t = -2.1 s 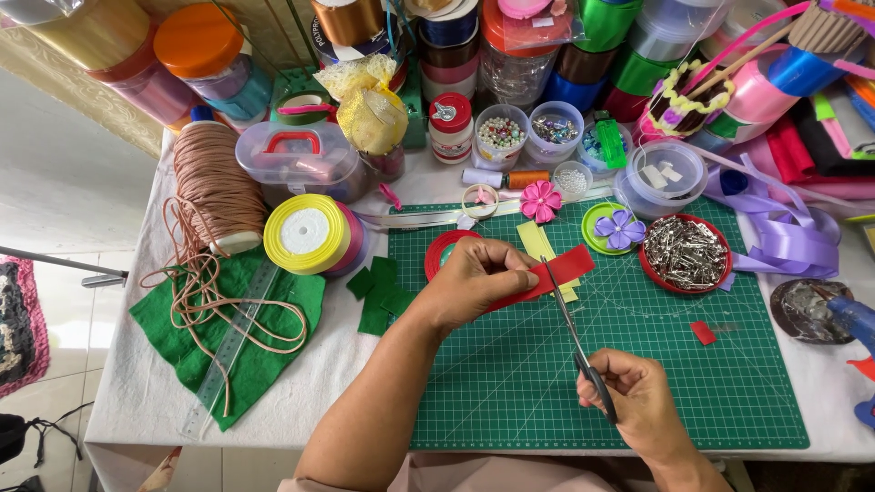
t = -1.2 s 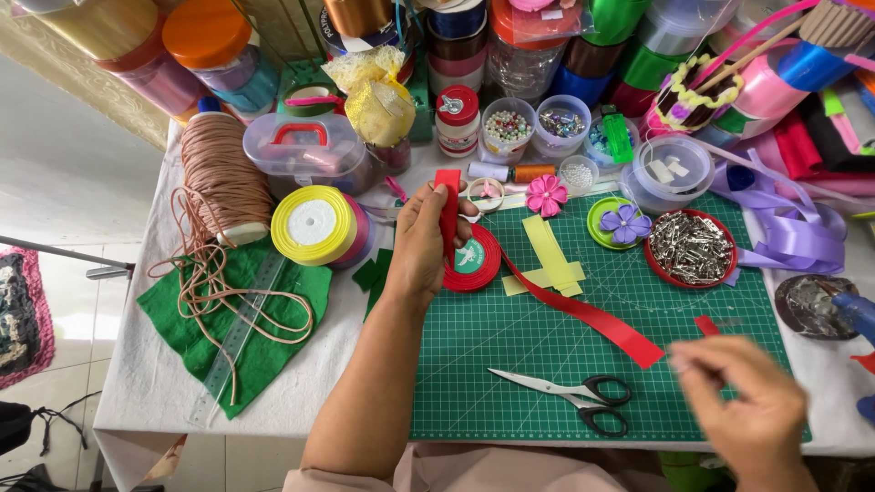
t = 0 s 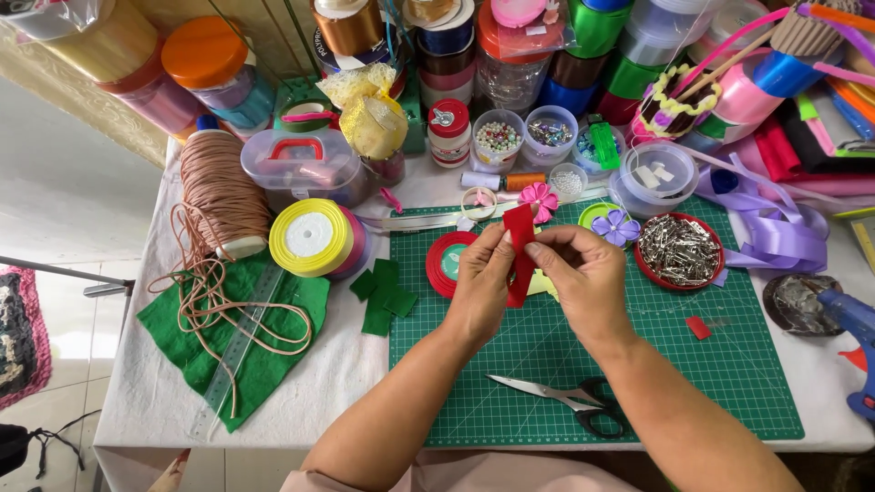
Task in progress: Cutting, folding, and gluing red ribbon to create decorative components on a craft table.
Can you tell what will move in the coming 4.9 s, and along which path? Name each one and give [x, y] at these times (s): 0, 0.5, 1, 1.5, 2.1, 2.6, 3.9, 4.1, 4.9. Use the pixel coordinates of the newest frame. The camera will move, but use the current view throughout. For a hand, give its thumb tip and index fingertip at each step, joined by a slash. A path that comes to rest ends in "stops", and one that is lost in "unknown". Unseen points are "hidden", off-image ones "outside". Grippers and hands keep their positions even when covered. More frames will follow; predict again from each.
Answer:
red ribbon strip: [520, 250] [536, 245] [533, 248] [535, 248] [527, 251] [530, 247] [520, 242] [519, 243] [498, 229]
left hand: [511, 230]/[533, 219] [533, 239]/[537, 221] [531, 238]/[518, 234] [526, 237]/[513, 235] [522, 233]/[508, 233] [530, 237]/[515, 233] [512, 226]/[506, 225] [509, 226]/[503, 225] [479, 209]/[479, 213]
right hand: [522, 244]/[527, 238] [536, 245]/[544, 242] [536, 247]/[541, 245] [540, 246]/[544, 248] [543, 243]/[537, 235] [540, 250]/[540, 246] [528, 268]/[543, 262] [530, 265]/[544, 266] [520, 255]/[523, 258]

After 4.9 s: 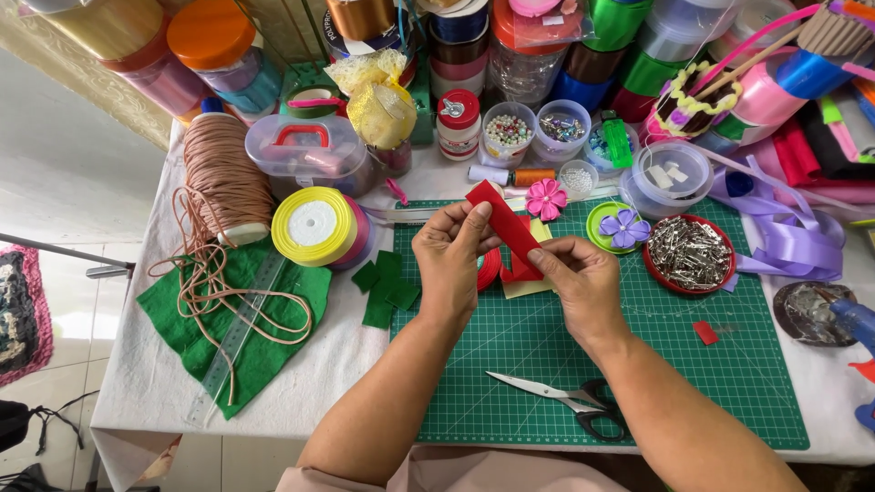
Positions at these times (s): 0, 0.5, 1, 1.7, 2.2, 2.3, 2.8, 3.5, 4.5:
red ribbon strip: [506, 224] [506, 226] [509, 229] [524, 231] stops
left hand: [487, 203]/[486, 207] [489, 204]/[486, 208] [493, 211]/[490, 210] [508, 296]/[504, 285] [511, 290]/[508, 292] [510, 289]/[507, 291] [503, 252]/[502, 283] [504, 289]/[506, 297] [465, 297]/[460, 314]
right hand: [526, 252]/[529, 255] [521, 250]/[529, 241] [524, 250]/[532, 244] [501, 295]/[502, 292] [510, 286]/[509, 281] [510, 287]/[509, 285] [509, 283]/[509, 280] [514, 290]/[508, 287] [612, 413]/[608, 395]

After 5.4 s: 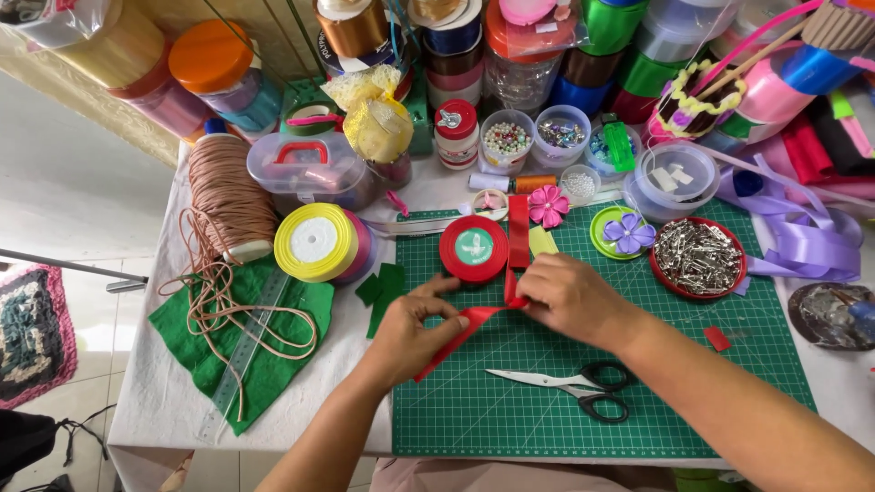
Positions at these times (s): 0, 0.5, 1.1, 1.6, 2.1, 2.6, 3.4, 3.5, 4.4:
black-handled scissors: [567, 383] [567, 383] [565, 380] [568, 369] [593, 387] [565, 397] [552, 381] stops
left hand: [464, 323]/[466, 330] [464, 350]/[466, 359] [466, 336]/[453, 353] [487, 290]/[477, 305] [479, 288]/[469, 302] [485, 303]/[473, 316] [489, 317]/[479, 329] stops
right hand: [514, 298]/[527, 302] [513, 308]/[502, 284] [572, 385]/[576, 355] [600, 408]/[602, 374] [626, 422]/[630, 399] [575, 438]/[569, 434] [558, 421]/[560, 416] [557, 421]/[560, 417] [562, 403]/[564, 419]

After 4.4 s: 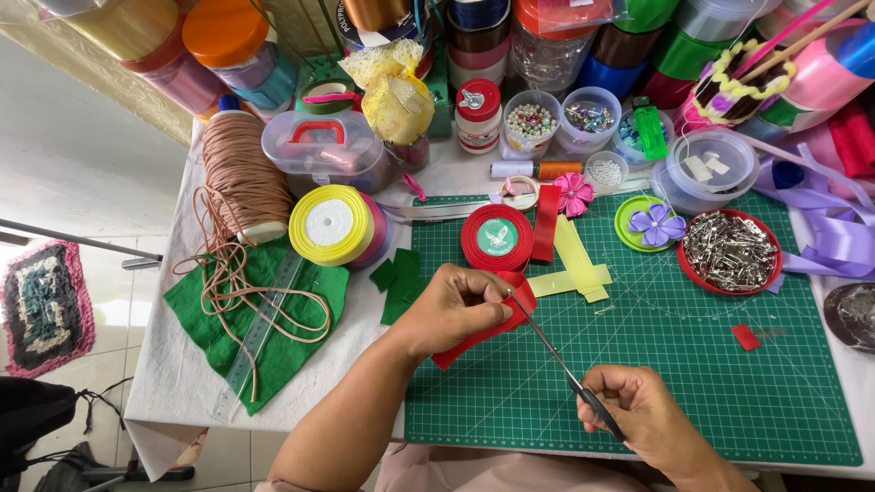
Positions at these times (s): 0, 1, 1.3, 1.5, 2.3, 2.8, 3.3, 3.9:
red ribbon strip: [479, 329] [516, 303] [535, 272] [568, 231] [558, 240] stops
left hand: [510, 309]/[495, 323] [510, 262]/[509, 264] [516, 264]/[508, 241] [494, 287]/[486, 265] [518, 304]/[519, 289] [512, 282]/[491, 233] [524, 287]/[519, 266] [515, 282]/[507, 278]
right hand: [580, 399]/[582, 415] [536, 315]/[544, 275] [539, 272]/[550, 245] [575, 232]/[580, 209] [566, 248]/[559, 249] [519, 278]/[534, 292] [520, 284]/[533, 294] [519, 287]/[536, 291]

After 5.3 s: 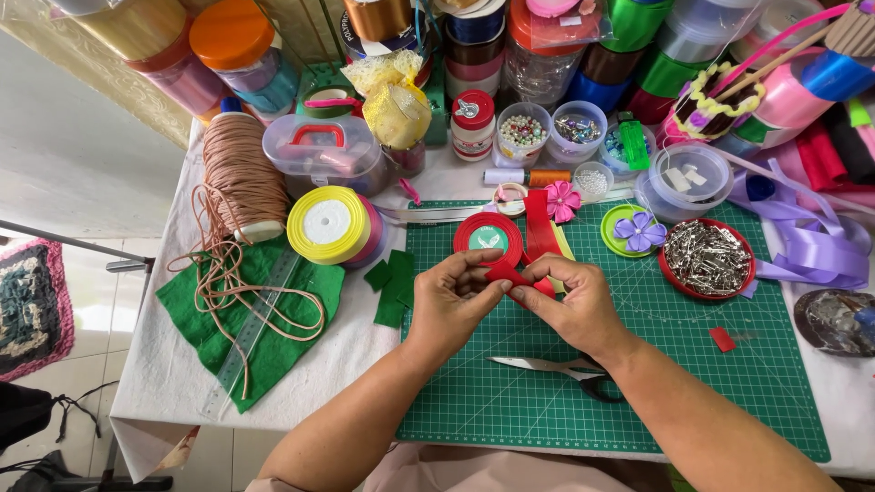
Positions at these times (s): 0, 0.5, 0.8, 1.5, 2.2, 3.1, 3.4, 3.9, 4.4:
black-handled scissors: [567, 368] [567, 368] [567, 368] [567, 368] [567, 368] [567, 368] [567, 368] [566, 369] [581, 382]
red ribbon strip: hidden hidden hidden [485, 254] [484, 254] [476, 293] [481, 290] [488, 287] [479, 293]
left hand: [507, 285]/[499, 253] [506, 285]/[498, 252] [501, 282]/[493, 249] [462, 240]/[443, 212] [460, 241]/[439, 211] [477, 299]/[479, 284] [501, 305]/[499, 304] [481, 284]/[477, 295] [486, 281]/[485, 293]
right hand: [509, 292]/[514, 294] [508, 293]/[514, 294] [507, 295]/[511, 295] [516, 269]/[516, 273] [514, 271]/[516, 275] [507, 297]/[515, 298] [503, 305]/[509, 304] [592, 380]/[589, 355] [620, 415]/[623, 391]

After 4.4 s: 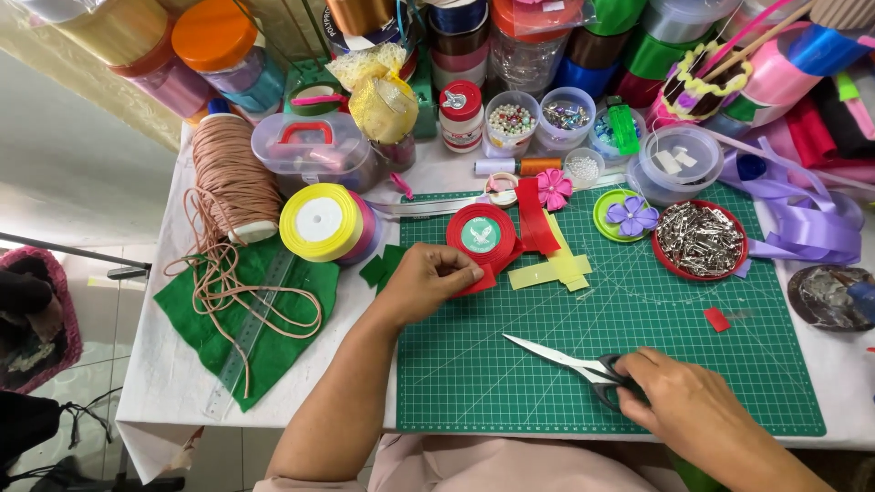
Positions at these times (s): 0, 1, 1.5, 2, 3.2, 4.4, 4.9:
black-handled scissors: [581, 366] [539, 350] [538, 351] [538, 350] [555, 357] [549, 366] [549, 366]
red ribbon roll: [480, 235] [480, 235] [480, 235] [480, 235] [480, 235] [468, 258] [472, 252]
red ribbon strip: [476, 282] [483, 286] [488, 285] [487, 285] [463, 262] [531, 249] [535, 235]
left hand: [482, 270]/[481, 281] [492, 274]/[486, 284] [492, 274]/[483, 286] [492, 275]/[485, 286] [465, 248]/[465, 258] [476, 300]/[487, 214] [490, 287]/[478, 201]
right hand: [620, 397]/[623, 373] [553, 387]/[535, 388] [540, 380]/[537, 381] [537, 382]/[541, 386] [563, 393]/[576, 388] [532, 256]/[521, 242] [509, 288]/[503, 276]

